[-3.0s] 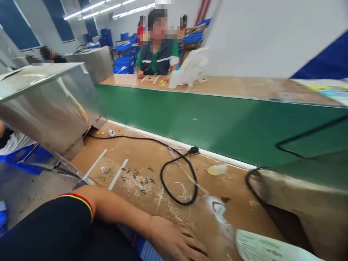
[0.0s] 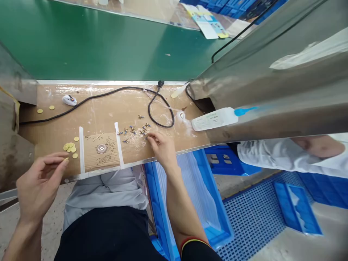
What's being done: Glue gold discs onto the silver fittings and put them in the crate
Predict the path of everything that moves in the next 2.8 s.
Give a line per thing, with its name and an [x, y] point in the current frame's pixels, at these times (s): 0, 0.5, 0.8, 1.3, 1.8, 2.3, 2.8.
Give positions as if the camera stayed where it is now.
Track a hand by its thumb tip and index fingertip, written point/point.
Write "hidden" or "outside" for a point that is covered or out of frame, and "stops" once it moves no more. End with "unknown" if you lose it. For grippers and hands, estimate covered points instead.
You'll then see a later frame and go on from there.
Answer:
small silver fitting: hidden [144, 143] [136, 145] [109, 150] [105, 151] stops
right hand: [150, 136]/[147, 137] [143, 141]/[145, 142] [139, 145]/[138, 143] [113, 151]/[110, 150] [111, 151]/[105, 151] stops

